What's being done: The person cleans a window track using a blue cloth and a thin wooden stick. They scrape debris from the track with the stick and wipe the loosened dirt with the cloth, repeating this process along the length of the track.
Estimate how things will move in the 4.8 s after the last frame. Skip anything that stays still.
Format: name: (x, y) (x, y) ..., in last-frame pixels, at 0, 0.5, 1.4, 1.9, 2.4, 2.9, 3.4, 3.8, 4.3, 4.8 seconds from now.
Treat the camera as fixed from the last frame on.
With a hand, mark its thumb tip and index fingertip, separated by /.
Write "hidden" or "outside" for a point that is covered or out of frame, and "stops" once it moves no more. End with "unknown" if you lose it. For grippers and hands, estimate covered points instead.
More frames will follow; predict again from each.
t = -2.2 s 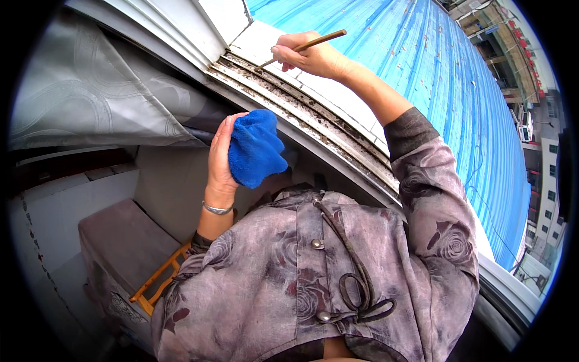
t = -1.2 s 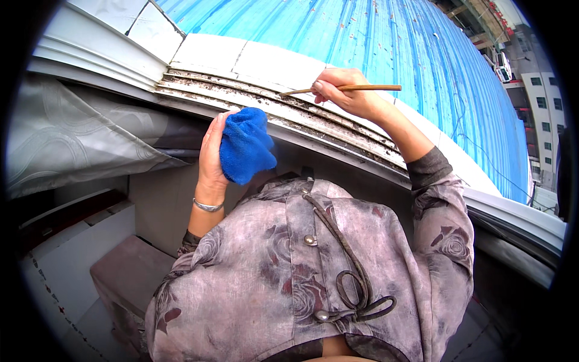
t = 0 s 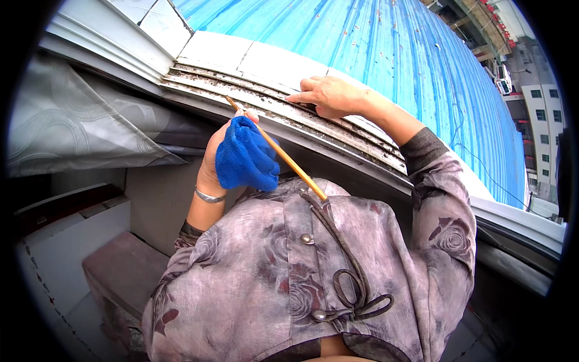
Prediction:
blue cloth: (245, 157) (256, 151) (246, 144) (255, 152) (267, 156) (277, 156) (291, 162) (299, 165) (308, 169) (310, 170)
thin wooden stick: (277, 148) (289, 144) (276, 144) (282, 152) (294, 158) (303, 160) (314, 167) (321, 171) (331, 174) (332, 174)
left hand: (235, 114)/(255, 119) (251, 112)/(270, 119) (249, 108)/(263, 112) (254, 110)/(270, 119) (266, 111)/(283, 121) (280, 110)/(295, 123) (295, 118)/(307, 129) (304, 123)/(315, 133) (315, 126)/(329, 138) (317, 126)/(328, 139)
right hand: (321, 103)/(292, 100) (318, 111)/(315, 108) (296, 99)/(289, 97) (355, 128)/(341, 122) (378, 128)/(374, 126) (375, 140)/(359, 130) (399, 154)/(393, 150) (420, 130)/(414, 123) (397, 146)/(398, 144) (393, 148)/(393, 139)

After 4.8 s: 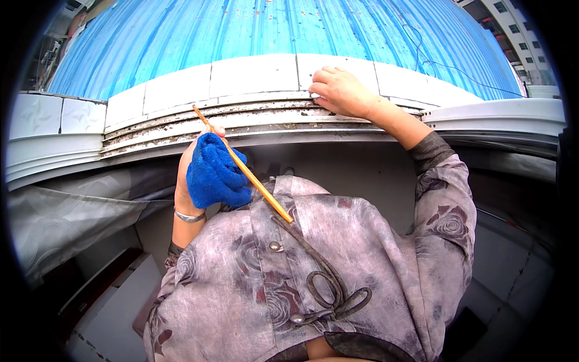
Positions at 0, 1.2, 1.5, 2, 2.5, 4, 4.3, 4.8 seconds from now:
blue cloth: (216, 174) (231, 161) (263, 147) (209, 163) (134, 182) (123, 155) stops
thin wooden stick: (242, 166) (257, 155) (299, 137) (188, 75) (98, 123) (110, 111) (102, 109) (110, 100)
left hand: (203, 130)/(219, 135) (220, 119)/(239, 121) (257, 107)/(276, 107) (184, 137)/(202, 132) (111, 178)/(122, 168) (115, 153)/(112, 156) stops
right hand: (321, 100)/(314, 91) (309, 108)/(308, 103) (294, 157)/(293, 130) (184, 79)/(182, 79) (91, 139)/(100, 133) (99, 122)/(108, 124) (91, 122)/(102, 124) (100, 118)/(110, 118)

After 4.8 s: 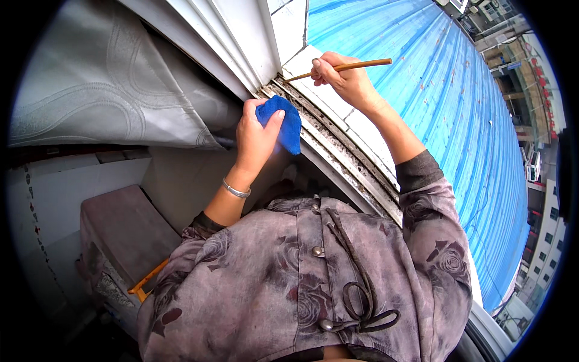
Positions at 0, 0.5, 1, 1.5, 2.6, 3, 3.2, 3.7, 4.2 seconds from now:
thin wooden stick: (338, 68) (337, 67) (349, 95) (312, 101) (317, 80) (308, 82) (305, 84) (312, 75) (311, 71)
right hand: (309, 66)/(312, 76) (311, 67)/(317, 78) (327, 98)/(342, 101) (291, 92)/(299, 93) (284, 82)/(299, 88) (279, 82)/(293, 88) (277, 86)/(293, 88) (280, 79)/(298, 83) (281, 74)/(298, 82)

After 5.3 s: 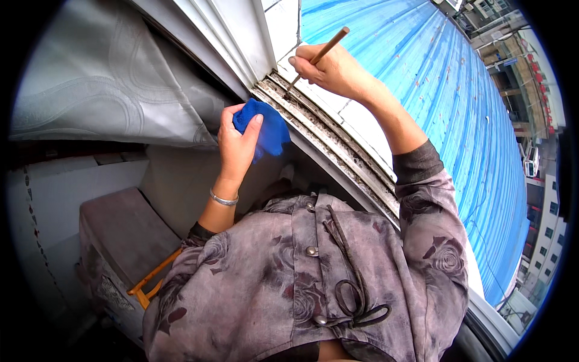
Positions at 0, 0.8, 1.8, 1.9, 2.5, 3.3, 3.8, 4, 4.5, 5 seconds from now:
blue cloth: (265, 127) (260, 131) (260, 109) (267, 110) (291, 161) (246, 149) (255, 151) (261, 149) (264, 153) (266, 159)
thin wooden stick: (315, 61) (313, 83) (318, 106) (335, 114) (271, 120) (202, 135) (207, 138) (213, 135) (216, 139) (217, 144)
left hand: (260, 116)/(246, 108) (254, 120)/(240, 112) (259, 106)/(253, 90) (268, 115)/(267, 99) (290, 132)/(287, 121) (224, 125)/(233, 118) (232, 128)/(239, 121) (238, 126)/(246, 119) (244, 128)/(250, 121) (243, 134)/(251, 127)
right hand: (292, 64)/(304, 70) (286, 90)/(301, 95) (290, 108)/(307, 106) (306, 116)/(321, 115) (274, 133)/(285, 112) (333, 89)/(316, 82) (304, 107)/(290, 99) (325, 128)/(318, 123) (325, 110)/(318, 104) (341, 161)/(331, 154)

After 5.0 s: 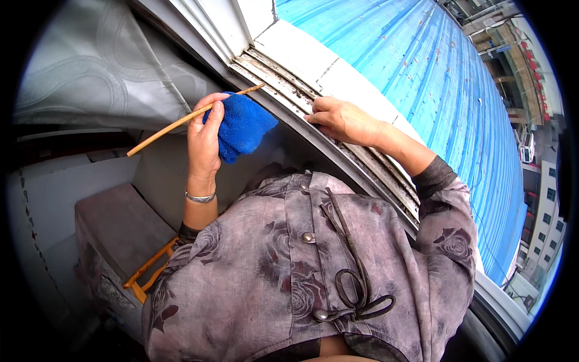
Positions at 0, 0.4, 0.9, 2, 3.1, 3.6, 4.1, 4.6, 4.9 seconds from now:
blue cloth: (242, 126) (247, 127) (248, 126) hidden (275, 134) (271, 135) (288, 135) stops
thin wooden stick: (194, 114) (201, 114) (200, 113) hidden (228, 113) (224, 115) (245, 109) (241, 111) (240, 111)
right hand: (322, 129)/(311, 122) (365, 86)/(348, 77) (346, 83)/(339, 80) (375, 104)/(363, 95) (375, 113)/(370, 106) (378, 111)/(367, 101) (363, 165)/(352, 156) (404, 125)/(398, 117) (351, 140)/(345, 133)

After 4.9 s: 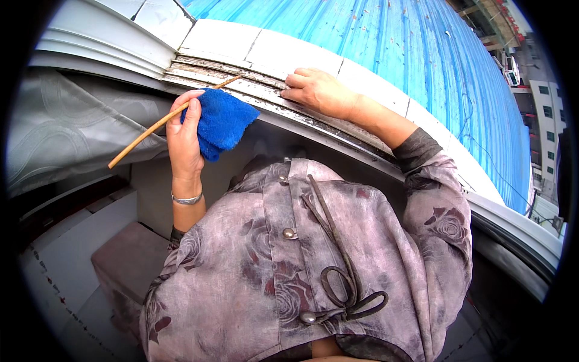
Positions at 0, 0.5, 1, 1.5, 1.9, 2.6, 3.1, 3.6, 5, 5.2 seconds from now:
blue cloth: (223, 122) (194, 117) (222, 112) (240, 117) (241, 126) (266, 129) (282, 132) (290, 131) (285, 132) hidden
thin wooden stick: (173, 115) (148, 116) (173, 103) (190, 105) (190, 113) (358, 145) (448, 188) (428, 187) (464, 218) (467, 223)
left hand: (192, 102)/(200, 95) (164, 99)/(171, 90) (196, 90)/(202, 82) (220, 94)/(227, 88) (218, 100)/(224, 94) (340, 124)/(337, 117) (289, 118)/(287, 107) (294, 110)/(294, 102) (292, 108)/(293, 102) unknown
right hand: (299, 102)/(290, 98) (346, 104)/(332, 99) (326, 126)/(313, 119) (325, 116)/(312, 105) (373, 83)/(364, 75) (345, 145)/(346, 108) (467, 189)/(450, 184) (451, 187)/(431, 182) (476, 209)/(465, 210) (474, 210)/(464, 215)

